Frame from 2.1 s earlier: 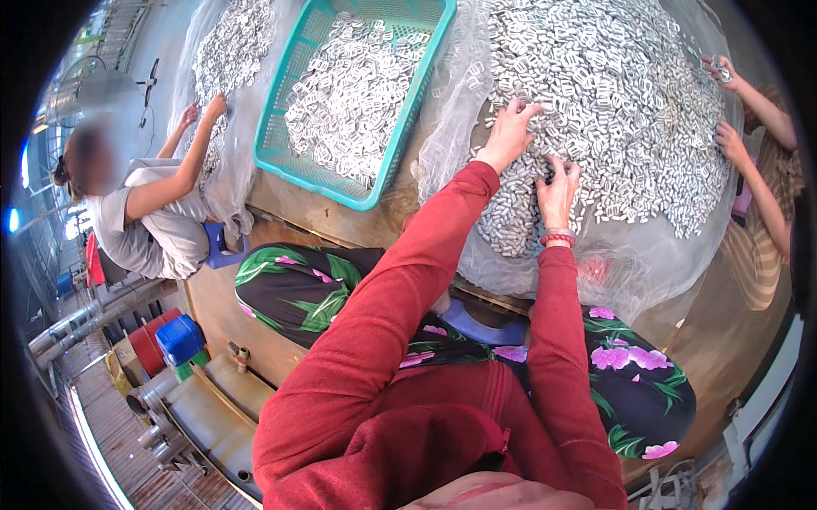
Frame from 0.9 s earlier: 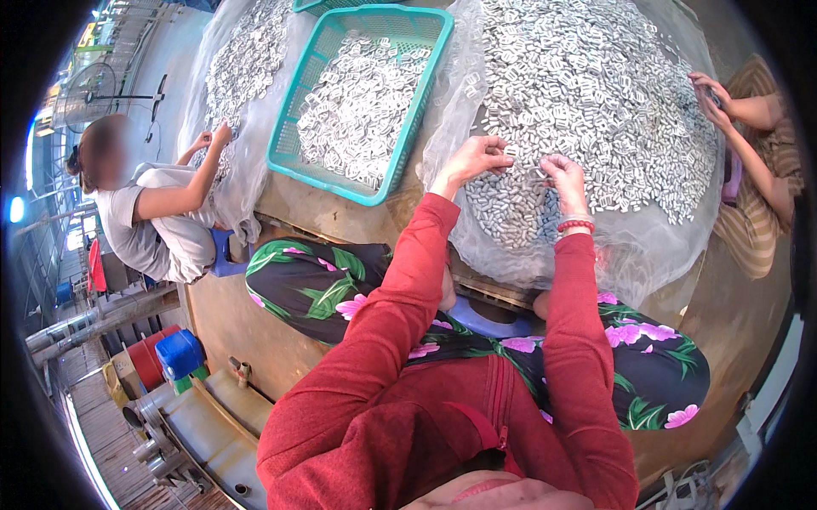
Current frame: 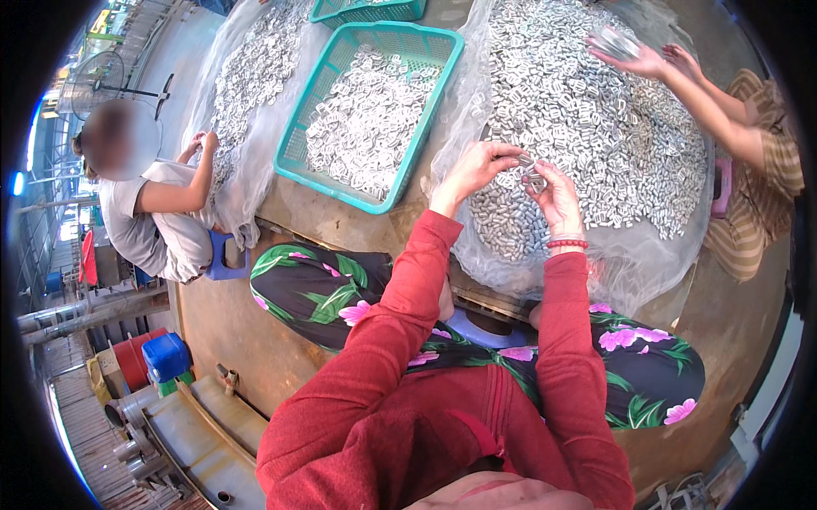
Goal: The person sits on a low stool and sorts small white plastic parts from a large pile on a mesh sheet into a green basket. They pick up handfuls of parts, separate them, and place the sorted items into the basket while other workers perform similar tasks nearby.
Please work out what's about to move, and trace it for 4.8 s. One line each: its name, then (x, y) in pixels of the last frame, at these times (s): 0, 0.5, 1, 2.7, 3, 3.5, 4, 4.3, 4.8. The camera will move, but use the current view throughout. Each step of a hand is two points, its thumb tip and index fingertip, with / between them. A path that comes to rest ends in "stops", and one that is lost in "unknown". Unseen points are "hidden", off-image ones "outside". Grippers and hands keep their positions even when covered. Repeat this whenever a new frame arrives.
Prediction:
handful of small white plastic parts: (531, 175) (522, 182) (507, 175) (521, 166) (515, 175) (509, 155) (388, 117) hidden hidden
left hand: (515, 163)/(521, 153) (510, 177)/(511, 171) (502, 164)/(505, 159) (510, 165)/(513, 156) (509, 164)/(514, 159) (499, 144)/(504, 137) (379, 110)/(390, 98) (440, 96)/(436, 85) (484, 107)/(467, 97)
right hand: (541, 166)/(537, 162) (528, 172)/(525, 171) (523, 169)/(510, 167) (524, 174)/(527, 156) (526, 175)/(523, 166) (526, 166)/(519, 156) (516, 152)/(518, 134) (510, 186)/(507, 171) (559, 156)/(561, 145)

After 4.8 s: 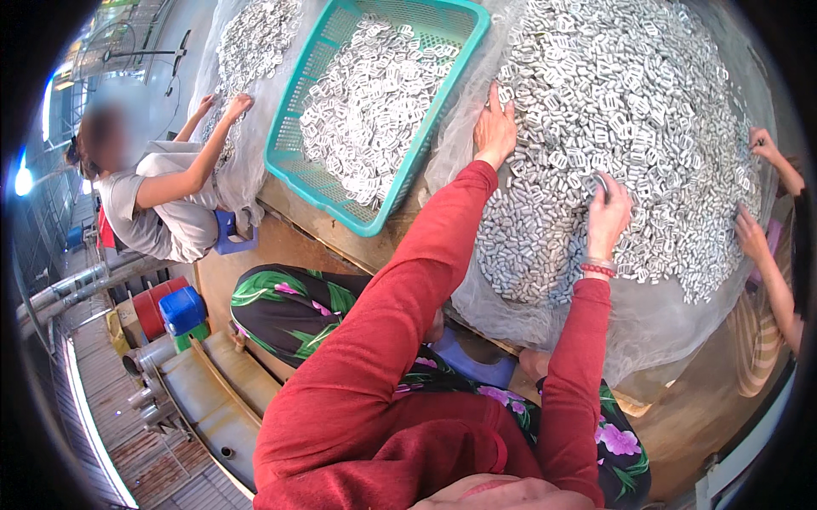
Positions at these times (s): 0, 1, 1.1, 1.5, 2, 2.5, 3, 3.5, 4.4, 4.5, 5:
handful of small white plastic parts: hidden hidden hidden (538, 237) (546, 216) (534, 225) (546, 248) (532, 235) (547, 232) (546, 224) (507, 233)
left hand: (514, 104)/(494, 87) (540, 231)/(540, 219) (538, 231)/(542, 219) (527, 223)/(545, 224) (552, 228)/(538, 205) (543, 211)/(542, 221) (551, 262)/(543, 247) (551, 230)/(552, 227) (541, 241)/(550, 232) (542, 234)/(549, 222) (502, 189)/(523, 191)
right hand: (597, 187)/(603, 173) (571, 249)/(572, 234) (573, 247)/(569, 237) (589, 251)/(588, 235) (572, 242)/(587, 237) (617, 277)/(616, 260) (580, 243)/(586, 241) (577, 251)/(579, 240) (561, 234)/(556, 219) (561, 228)/(557, 215) (523, 210)/(528, 196)

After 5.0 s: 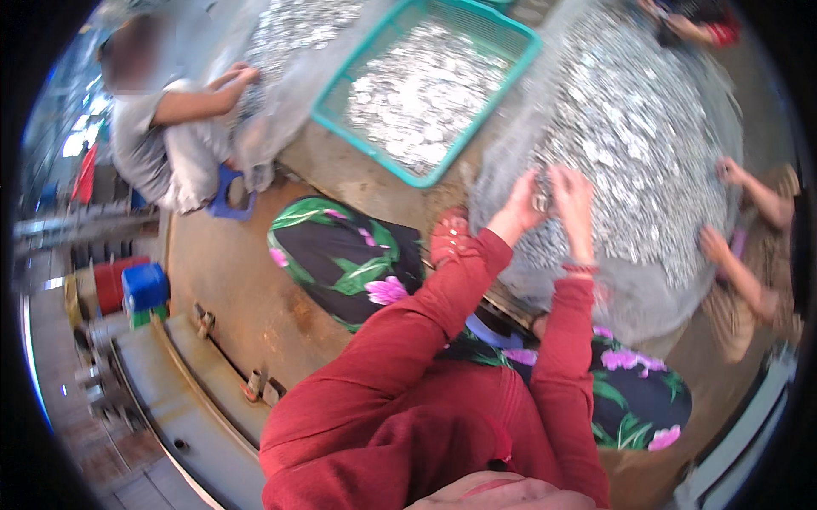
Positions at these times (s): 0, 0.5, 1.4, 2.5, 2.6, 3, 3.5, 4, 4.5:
handful of small white plastic parts: hidden hidden (560, 182) (555, 175) (553, 179) (553, 190) (553, 160) (556, 165) (559, 171)
small bunch of white plastic parts: hidden hidden (590, 221) (584, 228) (592, 235) (598, 231) (587, 234) (583, 239) (582, 212)
left hand: (537, 165)/(553, 168) (493, 102)/(520, 103) (565, 165)/(569, 174) (563, 166)/(564, 171) (558, 181)/(554, 179) (556, 200)/(552, 194) (557, 140)/(561, 147) (547, 188)/(542, 179) (563, 159)/(563, 156)
right hand: (562, 173)/(563, 166) (578, 239)/(596, 214) (605, 210)/(596, 209) (583, 224)/(586, 216) (597, 227)/(598, 216) (615, 224)/(604, 214) (588, 231)/(590, 215) (582, 233)/(586, 229) (577, 207)/(583, 204)

